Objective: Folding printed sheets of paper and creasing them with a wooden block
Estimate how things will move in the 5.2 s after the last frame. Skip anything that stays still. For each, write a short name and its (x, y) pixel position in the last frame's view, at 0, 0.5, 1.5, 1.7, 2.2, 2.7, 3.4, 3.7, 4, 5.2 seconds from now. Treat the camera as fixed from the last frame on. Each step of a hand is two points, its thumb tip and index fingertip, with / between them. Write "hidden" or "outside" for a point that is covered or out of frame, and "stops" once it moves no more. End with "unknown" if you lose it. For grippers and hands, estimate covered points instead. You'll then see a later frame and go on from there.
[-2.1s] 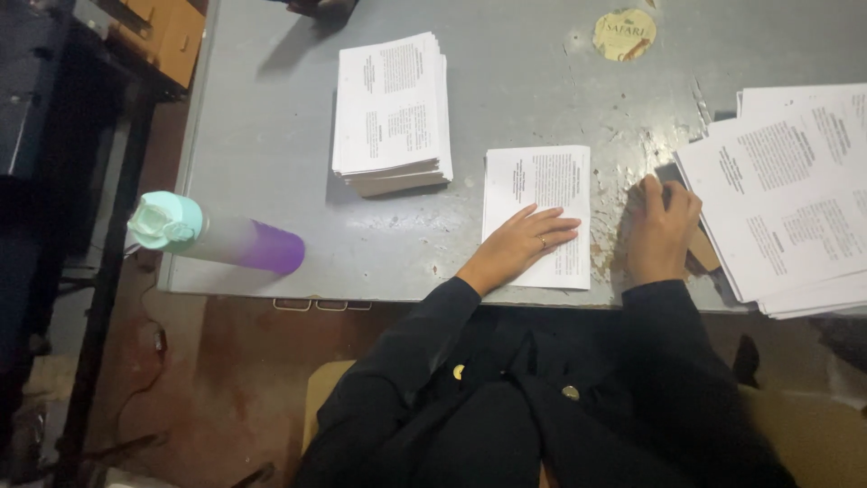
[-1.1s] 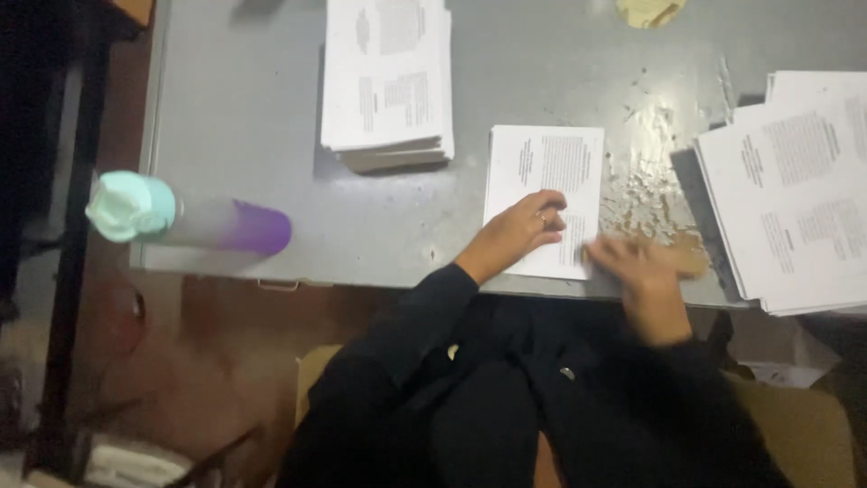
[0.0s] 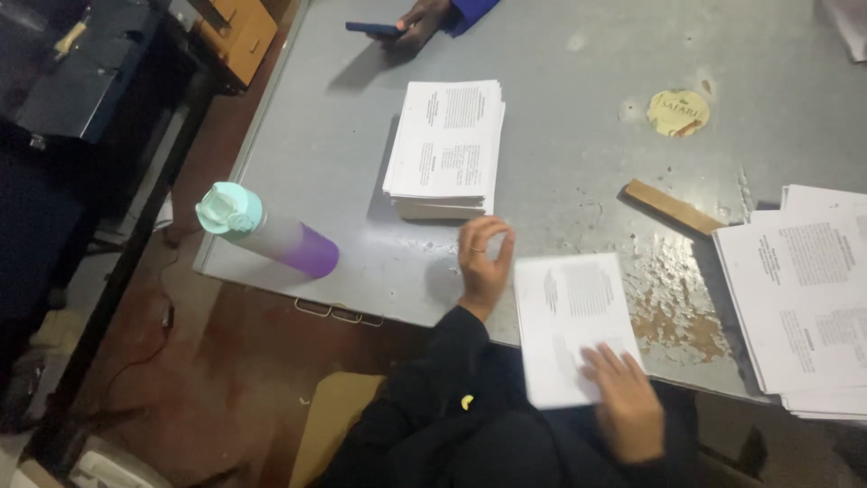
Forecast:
folded printed sheet: (576, 329) (856, 297) (839, 299) stops
folded printed sheet: (443, 140) (444, 147) (559, 306) (557, 304) (600, 301) (608, 300) (572, 307) (572, 316) stops
left hand: (509, 233)/(506, 227) (475, 185)/(463, 173) (554, 284)/(540, 227) (543, 265)/(533, 237) (628, 346)/(630, 304) (624, 289)/(628, 251) (604, 364)/(609, 348) (506, 353)/(500, 361) (528, 328)/(523, 307) (530, 316)/(517, 305)
right hand: (602, 387)/(582, 368) (858, 333)/outside (573, 383)/(581, 350) (577, 380)/(584, 348) (629, 354)/(650, 337) (656, 354)/(683, 324) (611, 356)/(600, 332) (624, 359)/(615, 334) (625, 364)/(610, 341) (605, 339)/(628, 321)

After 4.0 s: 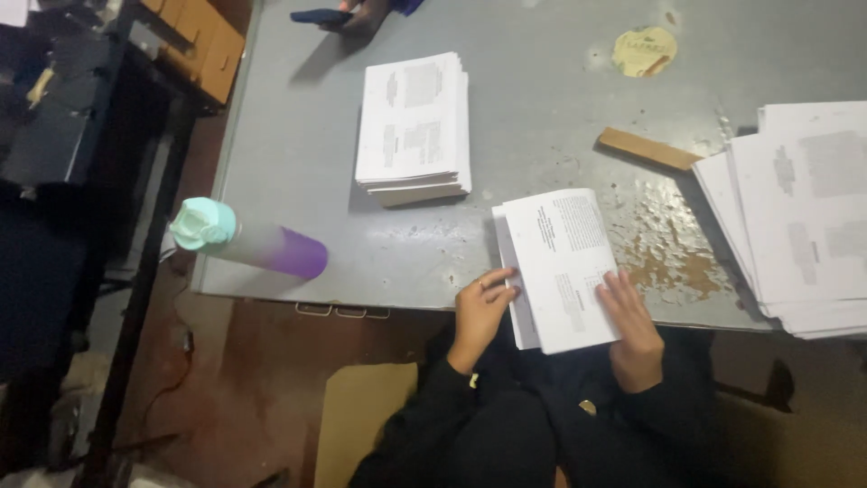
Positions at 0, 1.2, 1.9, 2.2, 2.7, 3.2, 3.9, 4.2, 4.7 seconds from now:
folded printed sheet: (559, 271) (565, 271) (559, 289) (556, 301) (555, 305) (571, 293) (552, 230) stops
left hand: (518, 291)/(511, 272) (518, 279)/(505, 271) (494, 297)/(482, 300) (494, 306)/(481, 313) (492, 307)/(478, 312) (497, 299)/(487, 302) (508, 232)/(495, 221) (503, 230)/(491, 216) (502, 224)/(504, 203)
right hand: (614, 310)/(595, 289) (592, 289)/(615, 268) (627, 317)/(633, 311) (635, 331)/(640, 325) (638, 337)/(640, 337) (649, 313)/(651, 307) (606, 232)/(611, 225) stops

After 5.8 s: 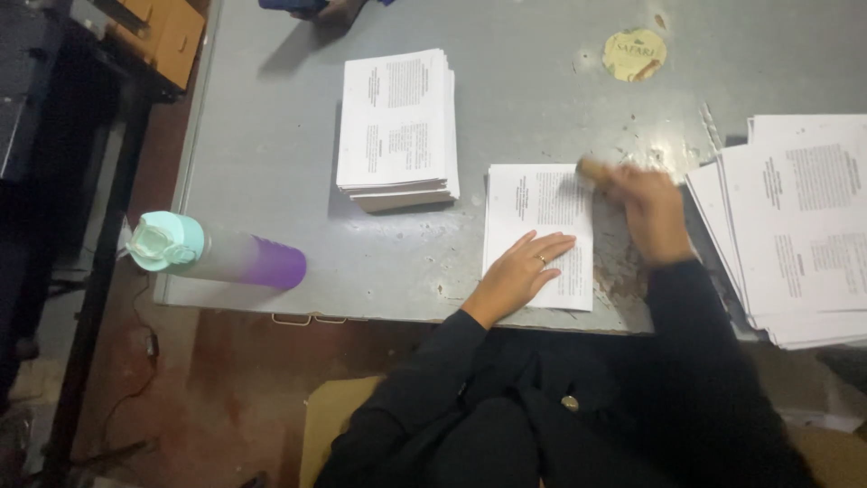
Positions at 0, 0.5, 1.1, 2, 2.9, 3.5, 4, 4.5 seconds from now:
wooden block: (631, 182) (626, 179) (640, 301) (633, 266) (647, 155) stops
folded printed sheet: (539, 236) (541, 230) (542, 235) (545, 235) (628, 299) (798, 234) (803, 228) (803, 228)
folded printed sheet: (393, 118) (393, 118) (393, 118) (393, 118) (393, 118) (387, 117) (529, 279) (535, 281)
left hand: (559, 272)/(574, 242) (560, 278)/(554, 251) (559, 274)/(557, 251) (560, 274)/(558, 249) (432, 194)/(425, 185) (410, 178)/(405, 153) (584, 358)/(579, 321) (502, 250)/(477, 224)
right hand: (608, 181)/(594, 172) (614, 178)/(594, 166) (647, 309)/(607, 289) (627, 269)/(591, 254) (690, 348)/(671, 319) (838, 325)/(797, 277) (581, 342)/(572, 301) (571, 351)/(561, 309)

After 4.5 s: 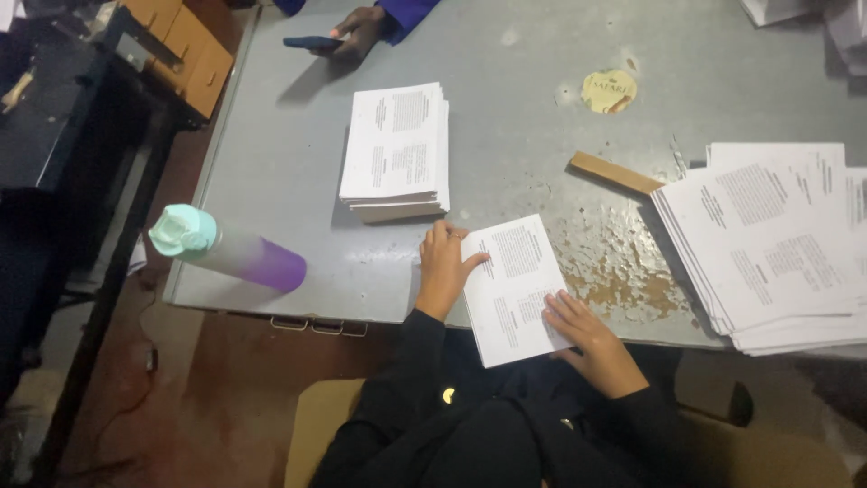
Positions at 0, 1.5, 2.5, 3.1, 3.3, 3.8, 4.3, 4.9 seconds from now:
folded printed sheet: (519, 290) (560, 270) (539, 287) (529, 284) (531, 293) (534, 301) (521, 309) (517, 318)
left hand: (488, 260)/(465, 237) (555, 364)/(559, 356) (496, 287)/(491, 285) (487, 290)/(473, 283) (492, 297)/(477, 288) (486, 301)/(472, 293) (467, 308)/(456, 309) (465, 314)/(452, 315)
right hand: (553, 357)/(541, 315) (612, 312)/(613, 293) (551, 328)/(526, 298) (571, 310)/(587, 283) (558, 314)/(581, 289) (576, 313)/(588, 298) (593, 334)/(597, 331) (600, 344)/(601, 338)

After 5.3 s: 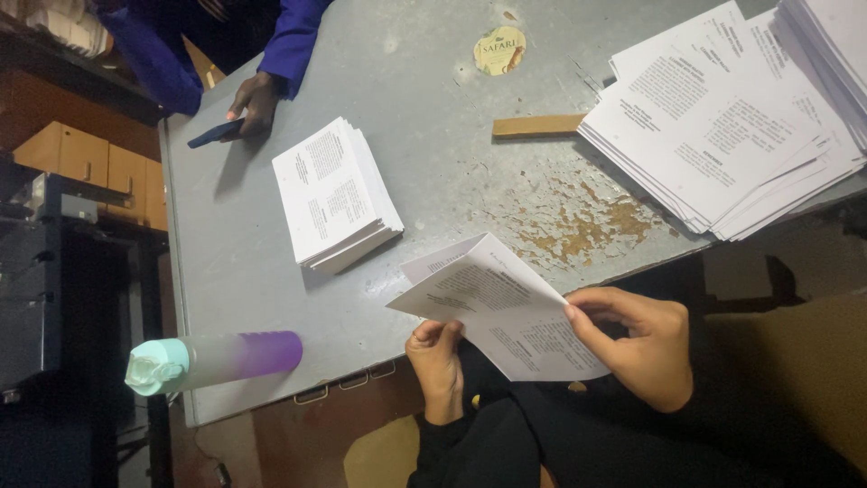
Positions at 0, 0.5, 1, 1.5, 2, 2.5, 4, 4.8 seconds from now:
wooden block: (539, 126) (539, 126) (539, 126) (539, 126) (539, 126) (539, 126) (539, 130) (515, 144)
folded printed sheet: (500, 308) (499, 306) (502, 272) (487, 248) (485, 245) (470, 235) (458, 233) (450, 230)
left hand: (458, 321)/(448, 330) (459, 322)/(450, 330) (457, 294)/(449, 291) (448, 256)/(441, 251) (447, 252)/(432, 246) (435, 245)/(412, 238) (494, 249)/(502, 238) (493, 255)/(471, 228)
right hand: (570, 307)/(569, 306) (571, 306)/(569, 304) (568, 262)/(567, 258) (543, 227)/(542, 220) (540, 220)/(540, 212) (524, 215)/(523, 209) (519, 154)/(511, 129) (495, 151)/(480, 150)

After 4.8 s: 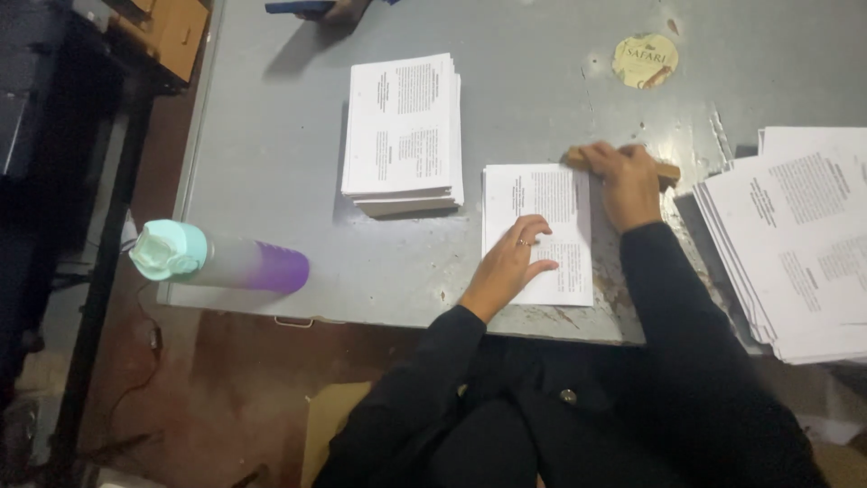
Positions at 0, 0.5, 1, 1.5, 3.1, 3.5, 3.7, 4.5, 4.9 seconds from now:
wooden block: (623, 165) (632, 314) (629, 184) (626, 219) (655, 240) (663, 232) (656, 210) (677, 196) (677, 196)
folded printed sheet: (538, 233) (534, 237) (533, 234) (529, 237) hidden (843, 247) stops
folded printed sheet: (397, 123) (397, 123) (397, 123) (397, 123) (397, 123) (394, 122) (393, 130) (523, 271) (527, 273)
left hand: (556, 270)/(549, 235) (553, 266)/(545, 232) (555, 268)/(546, 233) (555, 266)/(545, 230) (454, 177)/(420, 157) (422, 179)/(415, 150) (410, 185)/(412, 158) (525, 259)/(500, 203) (496, 232)/(492, 209)
right hand: (597, 163)/(582, 154) (620, 313)/(588, 303) (606, 175)/(587, 165) (596, 225)/(597, 211) unknown

